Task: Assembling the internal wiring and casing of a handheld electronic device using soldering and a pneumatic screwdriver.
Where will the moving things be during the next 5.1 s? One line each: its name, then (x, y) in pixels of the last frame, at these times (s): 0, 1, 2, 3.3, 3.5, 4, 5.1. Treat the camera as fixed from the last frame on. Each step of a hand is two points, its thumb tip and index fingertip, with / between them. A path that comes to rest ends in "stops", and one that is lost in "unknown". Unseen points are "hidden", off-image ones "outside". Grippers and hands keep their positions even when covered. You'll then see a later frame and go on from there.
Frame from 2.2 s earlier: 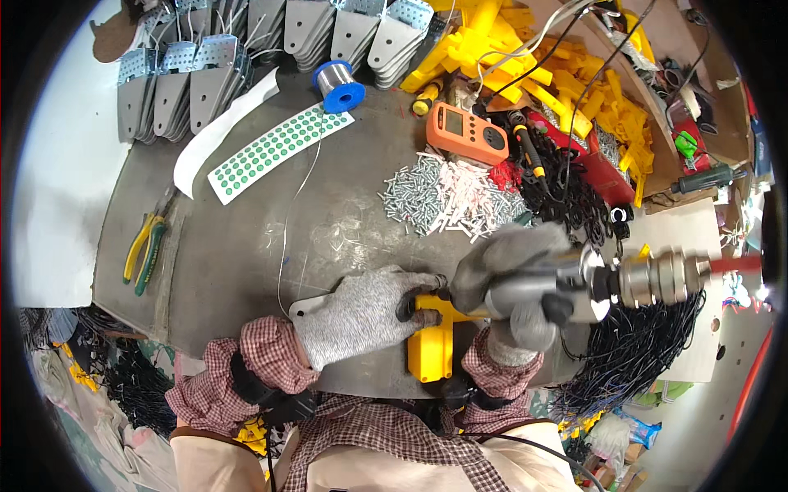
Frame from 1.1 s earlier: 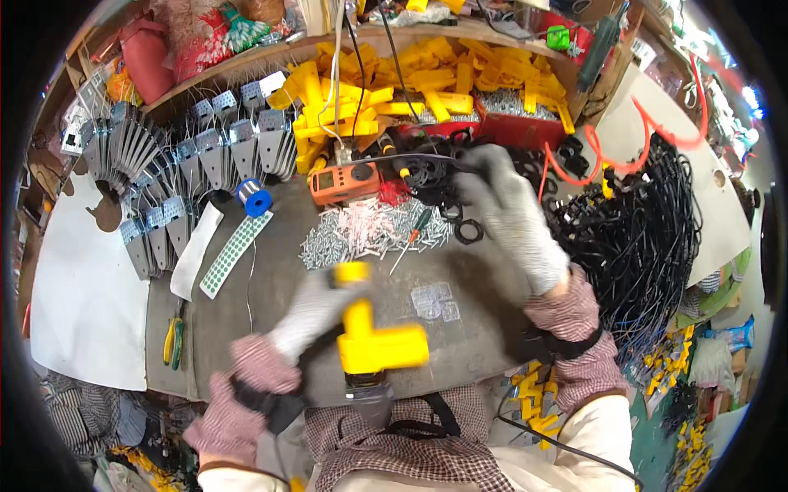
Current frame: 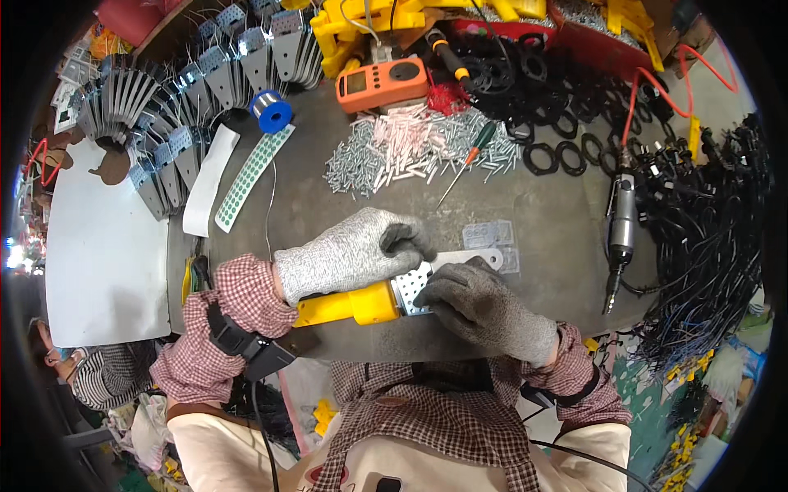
silver pneumatic screwdriver: (622, 228) (622, 228) (536, 222) (507, 217) (502, 214) (486, 206) (510, 239)
assembled yellow device with metal plate: (376, 301) (382, 307) (398, 274) (395, 271) (396, 276) (403, 293) (386, 312)
left hand: (414, 263)/(425, 251) (401, 329)/(400, 275) (417, 287)/(403, 246) (399, 265)/(398, 250) (396, 266)/(394, 253) (411, 283)/(408, 231) (357, 334)/(332, 303)
right hand: (439, 309)/(428, 299) (414, 311)/(413, 302) (569, 199)/(542, 172) (529, 191)/(525, 161) (520, 196)/(522, 164) (514, 189)/(499, 175) (528, 218)/(522, 192)

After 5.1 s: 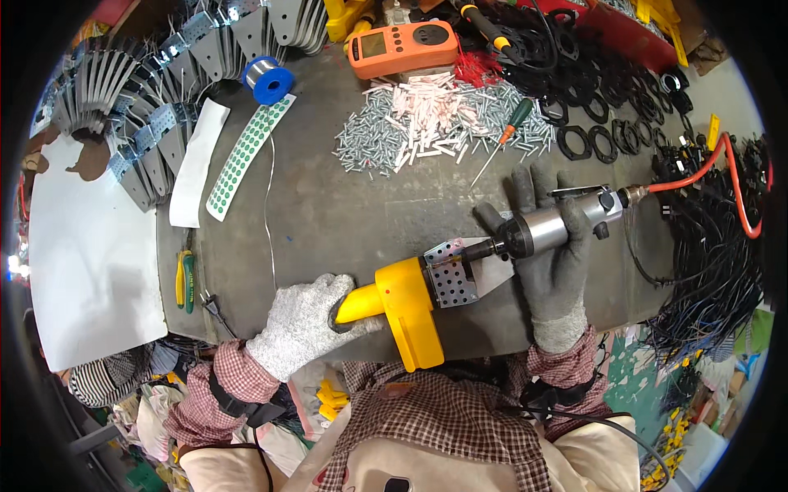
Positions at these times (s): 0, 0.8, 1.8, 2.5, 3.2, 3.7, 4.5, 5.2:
silver pneumatic screwdriver: (550, 229) (559, 262) (558, 264) (648, 227) hidden hidden (645, 201) (645, 201)
assembled yellow device with metal plate: (404, 301) (406, 302) (407, 307) (495, 308) (310, 300) (281, 257) stops
white-backed sheet of green stickers: (195, 162) (195, 162) (195, 162) (195, 162) (195, 162) (233, 183) (207, 158) (213, 138)
left hand: (376, 329)/(346, 296) (373, 326)/(346, 295) (379, 334)/(349, 294) (446, 350)/(457, 309) (342, 205)/(356, 212) (221, 200)/(214, 188) (207, 188)/(210, 168) (207, 191)/(177, 169)
right hand: (569, 206)/(559, 176) (586, 239)/(578, 192) (583, 240)/(570, 200) (658, 174)/(672, 137) (176, 27)/(160, 18) (435, 27)/(441, 22) (200, 193)/(185, 175) (249, 155)/(255, 142)

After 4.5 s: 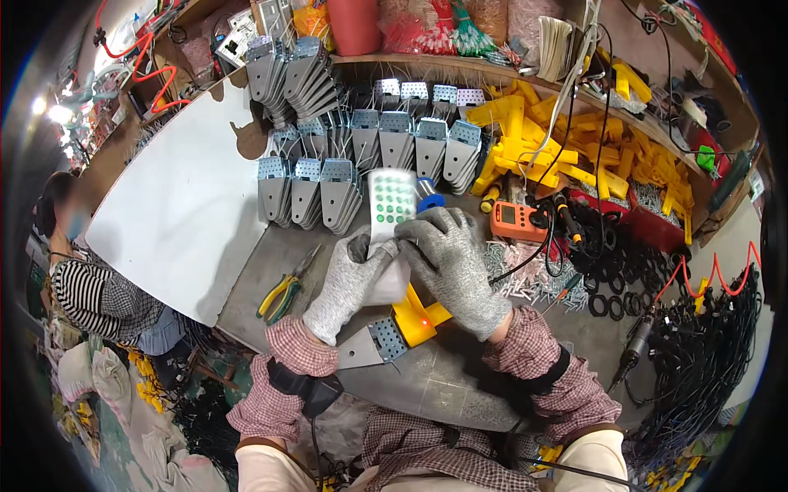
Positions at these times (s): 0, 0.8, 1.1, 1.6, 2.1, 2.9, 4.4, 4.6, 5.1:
assembled yellow device with metal plate: (412, 320) (412, 320) (409, 311) (424, 299) (479, 288) (292, 485) hidden hidden hidden
white-backed sheet of green stickers: (392, 228) (377, 212) (355, 239) stops
perforated metal heating plate: hidden hidden hidden hidden hidden hidden (509, 360) (525, 358) (537, 356)
black plastic ring: hidden hidden hidden hidden hidden hidden (580, 245) (546, 274) (428, 355)
left hand: (393, 248)/(394, 236) (364, 247)/(351, 216) (386, 388)/(383, 339) (467, 316)/(463, 281) (522, 304)/(524, 264) (307, 473)/(301, 465) (500, 384)/(492, 322) (501, 366)/(507, 300) (442, 374)/(446, 324)
right hand: (408, 250)/(406, 233) (415, 244)/(421, 238) (432, 301)/(420, 285) (539, 223)/(531, 206) (539, 218)/(532, 205) (480, 426)/(466, 403) (581, 252)/(584, 243) (608, 272)/(615, 267) (483, 360)/(479, 335)

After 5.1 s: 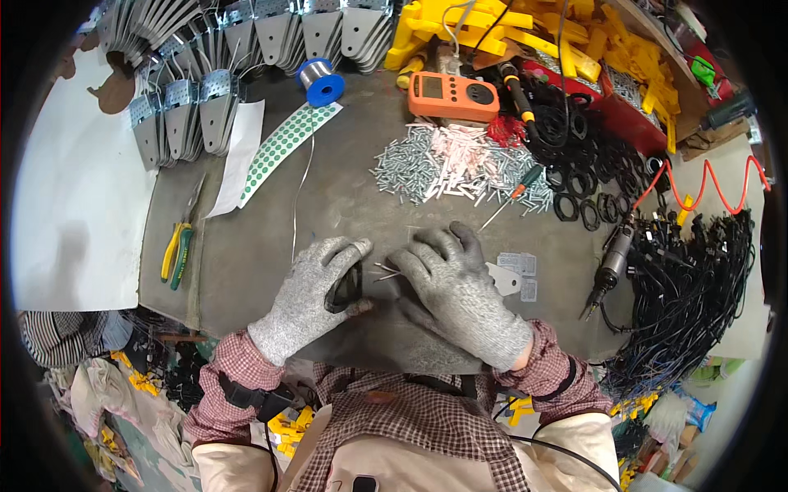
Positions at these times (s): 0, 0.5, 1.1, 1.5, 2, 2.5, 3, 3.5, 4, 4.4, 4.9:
perforated metal heating plate: (490, 278) (497, 286) (491, 285) (465, 291) (462, 292) (458, 291) (463, 296) (451, 293) (447, 294) (447, 294) (460, 296)
yellow plastic casing half: hidden hidden hidden hidden hidden (330, 304) (380, 307) (376, 311) (382, 316) stops
black plastic ring: (346, 287) (380, 303) (383, 311) (420, 292) (414, 299) (428, 301) hidden hidden hidden hidden hidden
left hand: (367, 308)/(362, 244) (397, 325)/(402, 255) (398, 332)/(402, 264) (419, 319)/(444, 267) (426, 332)/(447, 269) (375, 314)/(371, 240) (395, 352)/(417, 286) (383, 369)/(423, 301) (382, 370)/(424, 316) stops
right hand: (415, 289)/(404, 258) (416, 298)/(415, 281) (423, 306)/(421, 281) (532, 231)/(533, 213) (584, 55)/(596, 59) (480, 340)/(489, 302) (498, 204)/(495, 195) (469, 285)/(469, 277) (431, 298)/(426, 275) (472, 275)/(468, 247) (540, 211)/(547, 198)

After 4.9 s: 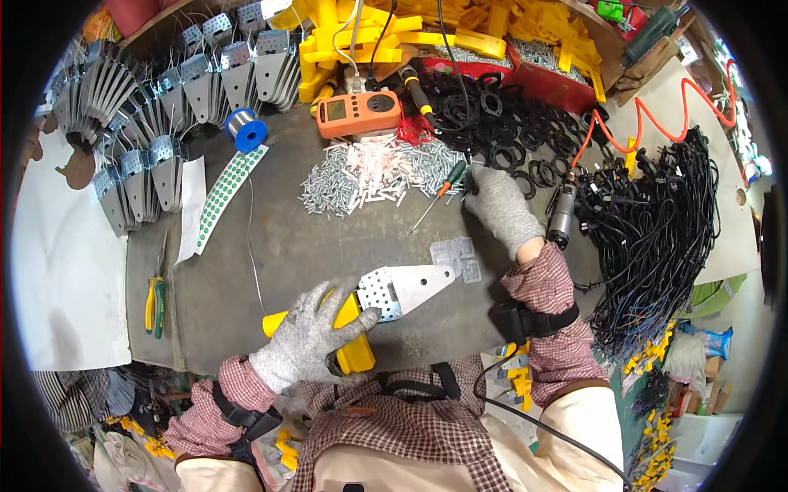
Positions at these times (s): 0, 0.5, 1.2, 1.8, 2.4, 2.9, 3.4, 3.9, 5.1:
silver pneumatic screwdriver: (561, 216) (561, 216) (561, 216) (533, 231) (468, 251) (477, 267) (497, 248) (568, 204) (568, 204)
perforated metal heating plate: (400, 289) (396, 290) (403, 280) (407, 287) (403, 291) (401, 282) (406, 285) (361, 305) (361, 300)
yellow plastic casing half: (341, 326) (343, 327) (350, 335) (355, 332) (356, 337) (356, 337) (353, 335) (422, 327) (407, 282)
left hand: (353, 375)/(374, 314) (362, 374)/(368, 291) (369, 381)/(379, 308) (382, 377)/(391, 313) (383, 381)/(392, 316) (380, 379)/(376, 296) (409, 360)/(384, 297) (383, 188)/(378, 176) (354, 264)/(361, 258)
right hand: (470, 194)/(474, 179) (435, 263)/(431, 252) (388, 339)/(381, 320) (545, 225)/(532, 200) (490, 224)/(486, 210) (504, 237)/(496, 219) (521, 208)/(495, 203) (425, 326)/(408, 281) (725, 170)/(729, 171)

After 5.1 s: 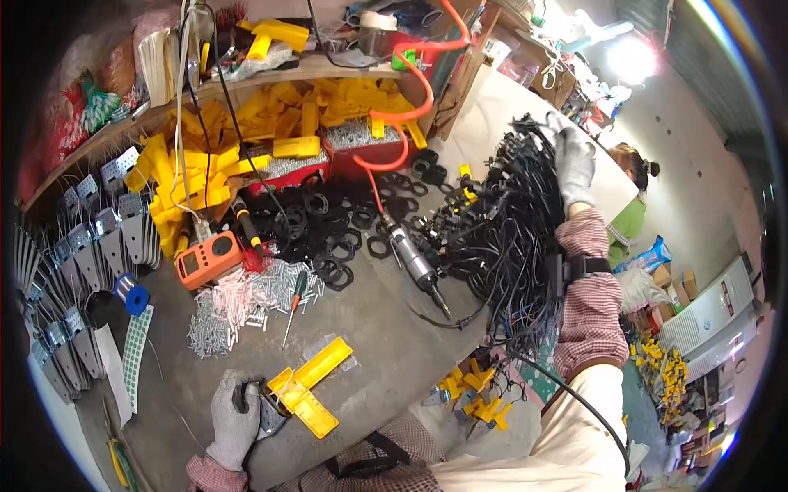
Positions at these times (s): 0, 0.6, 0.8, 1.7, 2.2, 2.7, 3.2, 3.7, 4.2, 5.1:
perforated metal heating plate: (267, 416) (267, 425) (259, 438) (252, 433) stops
yellow plastic casing half: (302, 387) (304, 398) (299, 413) stops
black plastic ring: (276, 400) (273, 410) (268, 424) stops
black power cord: hidden (379, 313) (350, 303) (347, 299) (356, 299) (351, 303) (348, 304) (344, 302) (360, 300) (364, 303)
left hand: (252, 388)/(255, 382) (249, 400)/(252, 394) (245, 411)/(248, 405) (255, 352)/(257, 338) (239, 356)/(239, 345) (257, 369)/(253, 357) (258, 370)/(257, 358) (262, 370)/(261, 358) (250, 345)/(249, 331) (248, 363)/(248, 349)
right hand: (561, 139)/(566, 137) (379, 251)/(374, 229) (376, 348)/(348, 323) (280, 364)/(264, 338) (272, 346)/(266, 341) (275, 360)/(270, 354) (273, 365)/(267, 352) (276, 352)/(250, 318) (284, 338)/(272, 325) (273, 360)/(276, 360)

